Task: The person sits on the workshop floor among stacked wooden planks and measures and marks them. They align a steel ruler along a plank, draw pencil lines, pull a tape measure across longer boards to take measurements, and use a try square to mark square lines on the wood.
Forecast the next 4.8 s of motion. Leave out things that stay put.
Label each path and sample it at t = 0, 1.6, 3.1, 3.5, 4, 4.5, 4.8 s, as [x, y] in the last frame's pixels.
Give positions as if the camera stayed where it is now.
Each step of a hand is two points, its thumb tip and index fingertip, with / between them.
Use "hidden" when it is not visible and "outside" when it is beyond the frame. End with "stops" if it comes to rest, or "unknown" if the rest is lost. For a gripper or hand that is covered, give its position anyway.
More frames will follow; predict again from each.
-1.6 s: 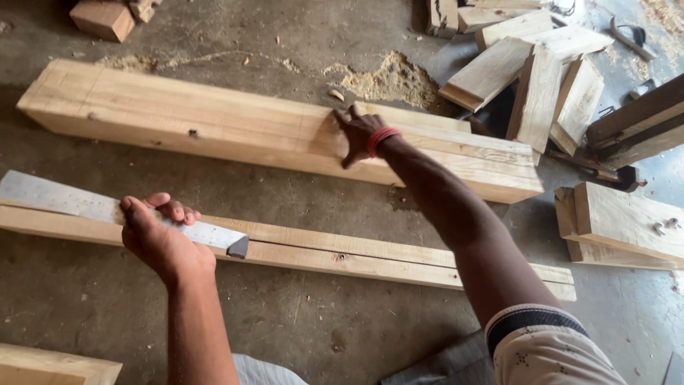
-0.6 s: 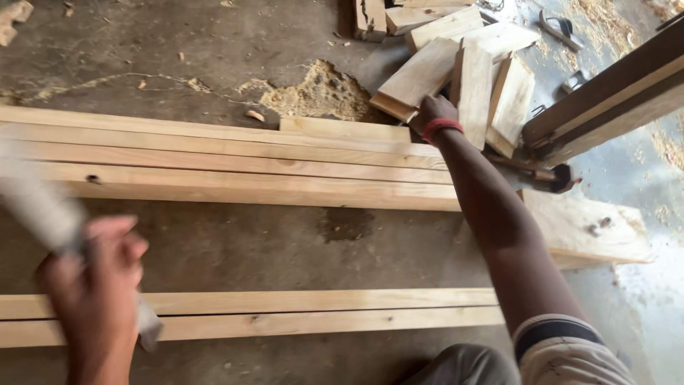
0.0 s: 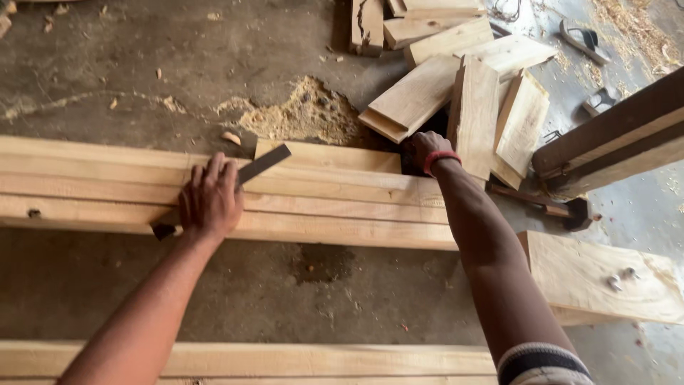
steel ruler: [222, 190] hidden outside outside outside outside outside
red pencil: hidden hidden hidden [9, 214] [3, 215] [22, 211] [13, 203]
right hand: [405, 149]/[407, 145] [631, 370]/[631, 367] [4, 229]/outside [8, 224]/outside [1, 225]/outside [12, 223]/outside [11, 222]/[0, 202]

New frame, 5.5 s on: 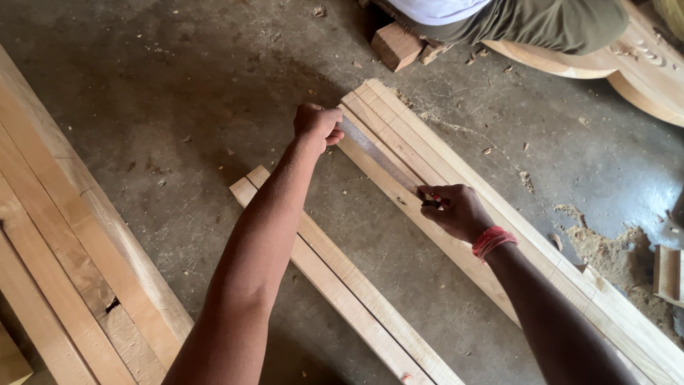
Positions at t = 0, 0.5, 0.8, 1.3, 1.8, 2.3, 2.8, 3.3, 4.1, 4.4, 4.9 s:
steel ruler: [383, 161] [382, 160] [381, 173] [403, 233] [408, 241] stops
red pencil: [433, 199] [432, 200] [431, 210] [469, 278] [470, 289] [470, 291] [458, 295] [453, 294] [458, 295] [451, 272] [438, 232]
wooden plank with dark knots: [477, 260] [473, 262] [469, 271] [512, 335] [524, 345] [525, 342] [535, 348] stops
left hand: [339, 115]/[336, 119] [341, 115]/[336, 111] [339, 127]/[331, 128] [346, 188]/[343, 181] [353, 193]/[347, 186] [349, 193]/[344, 186] [354, 189]/[346, 182] stops
right hand: [424, 210]/[422, 191] [424, 210]/[420, 190] [425, 223]/[421, 201] [453, 286]/[446, 258] [458, 295]/[452, 267] [456, 295]/[452, 266] [453, 300]/[451, 272] [449, 298]/[449, 277] [448, 299]/[449, 273] [472, 282]/[476, 257] [438, 221]/[418, 222]

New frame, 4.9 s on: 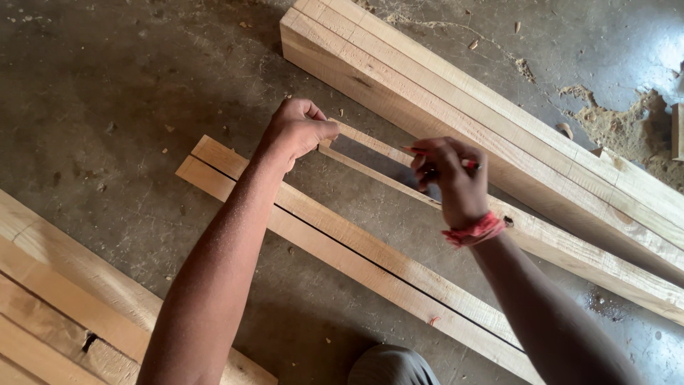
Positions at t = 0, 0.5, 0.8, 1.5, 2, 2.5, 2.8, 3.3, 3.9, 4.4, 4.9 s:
steel ruler: [406, 175] [402, 174] [402, 174] [402, 174] [401, 173] [400, 173] [400, 173] [401, 173] [401, 170] [589, 312] outside
red pencil: [442, 156] [430, 164] [430, 166] [428, 167] [426, 167] [426, 167] [426, 166] [431, 166] [459, 192] outside outside
pair of narrow wooden planks: [405, 282] [405, 282] [405, 282] [405, 282] [405, 282] [405, 282] [405, 282] [405, 282] [405, 282] [488, 326] [446, 291]
left hand: [336, 130]/[325, 125] [337, 130]/[324, 126] [337, 130]/[324, 126] [337, 130]/[325, 127] [336, 129]/[324, 127] [335, 129]/[323, 126] [335, 128]/[324, 126] [334, 127]/[323, 125] [342, 125]/[332, 119] [413, 301]/[406, 260] [453, 336]/[486, 287]
right hand: [440, 144]/[416, 151] [413, 156]/[406, 158] [411, 159]/[404, 160] [406, 161]/[401, 161] [405, 160]/[400, 161] [405, 160]/[400, 161] [405, 161]/[399, 161] [417, 154]/[406, 155] [446, 199]/[444, 179] outside/[629, 369] outside

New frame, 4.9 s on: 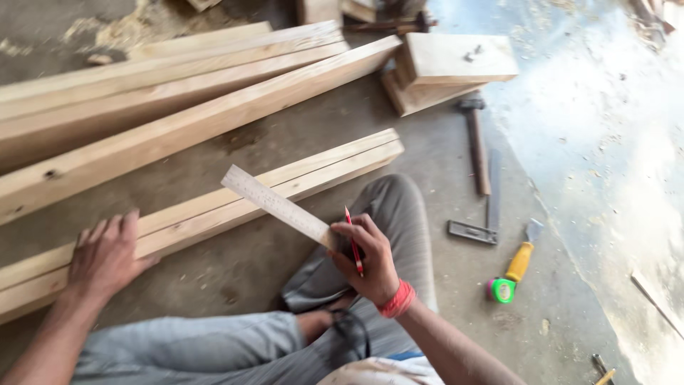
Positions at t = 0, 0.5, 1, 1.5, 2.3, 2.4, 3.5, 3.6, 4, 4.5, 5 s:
steel ruler: [286, 212] [349, 191] [346, 181] [222, 160] [170, 163] [166, 178] [165, 177] [165, 178] [163, 178] [166, 178] [103, 273]
red pencil: [354, 242] [411, 231] [345, 199] [291, 172] [229, 172] [221, 187] [218, 194] [217, 193] [216, 194] [218, 192] [156, 248]
pair of narrow wooden planks: [160, 235] [230, 218] [299, 184] [300, 175] [242, 210] stops
left hand: [159, 261]/[136, 213] [260, 223]/[251, 194] [320, 185]/[317, 163] [325, 192]/[314, 168] [147, 264]/[131, 252] outside outside/[15, 230] outside/[7, 239] outside/[30, 258] outside/[37, 265] outside/[38, 266]
right hand: [334, 253]/[335, 227] [384, 239]/[395, 214] [375, 229]/[384, 206] [275, 190]/[266, 166] [215, 184]/[206, 168] [209, 197]/[201, 181] [206, 201]/[199, 186] [206, 200]/[199, 186] [206, 201]/[198, 186] [207, 200]/[199, 185] [159, 264]/[131, 254]

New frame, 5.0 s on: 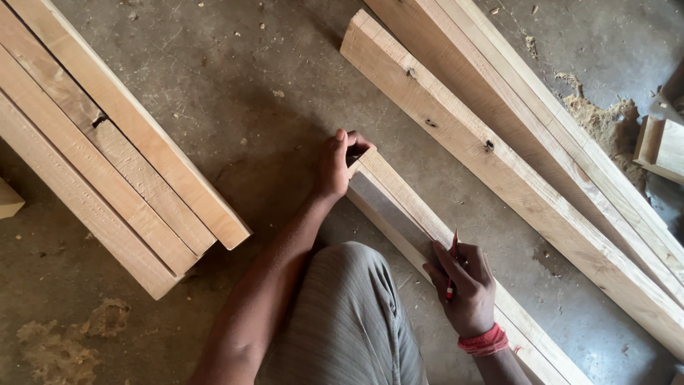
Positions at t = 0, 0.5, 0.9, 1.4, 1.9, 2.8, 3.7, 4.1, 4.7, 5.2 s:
red pencil: [452, 265] [449, 263] [450, 264] [449, 263] [450, 263] [446, 261] [461, 267] [430, 233] [415, 220] [416, 216]
left hand: [341, 133]/[370, 152] [343, 120]/[365, 150] [401, 116]/[383, 142] [382, 99]/[377, 134] [364, 81]/[373, 115] [352, 173]/[346, 168] [351, 171]/[339, 173] [348, 171]/[337, 173] [347, 170]/[335, 171] [344, 167]/[331, 169]
right hand: [428, 268]/[437, 244] [426, 265]/[434, 241] [427, 265]/[434, 241] [427, 265]/[434, 241] [428, 265]/[435, 241] [423, 264]/[431, 240] [433, 263]/[445, 242] [420, 220]/[412, 212] [396, 210]/[394, 204] [399, 207]/[399, 201]

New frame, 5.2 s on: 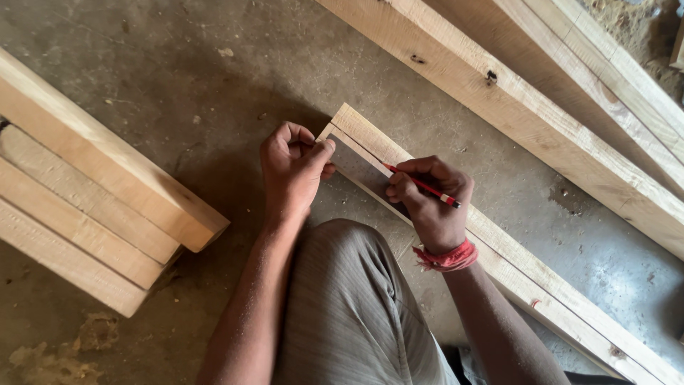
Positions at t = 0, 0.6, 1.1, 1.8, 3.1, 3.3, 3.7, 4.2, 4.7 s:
red pencil: [421, 185] [416, 191] [416, 195] [434, 206] [412, 200] [411, 198] [411, 198] [420, 197] [462, 252]
left hand: [328, 139]/[315, 144] [325, 142]/[310, 147] [318, 146]/[302, 147] [312, 146]/[297, 146] [316, 144]/[301, 146] [315, 144]/[301, 146] [315, 145]/[301, 146] [315, 146]/[301, 147] [306, 157]/[294, 149]
right hand: [400, 177]/[398, 170] [394, 184]/[391, 176] [397, 187]/[392, 180] [420, 194]/[413, 191] [396, 191]/[388, 186] [396, 188]/[388, 184] [394, 190]/[388, 185] [407, 185]/[397, 183] [433, 239]/[443, 221]

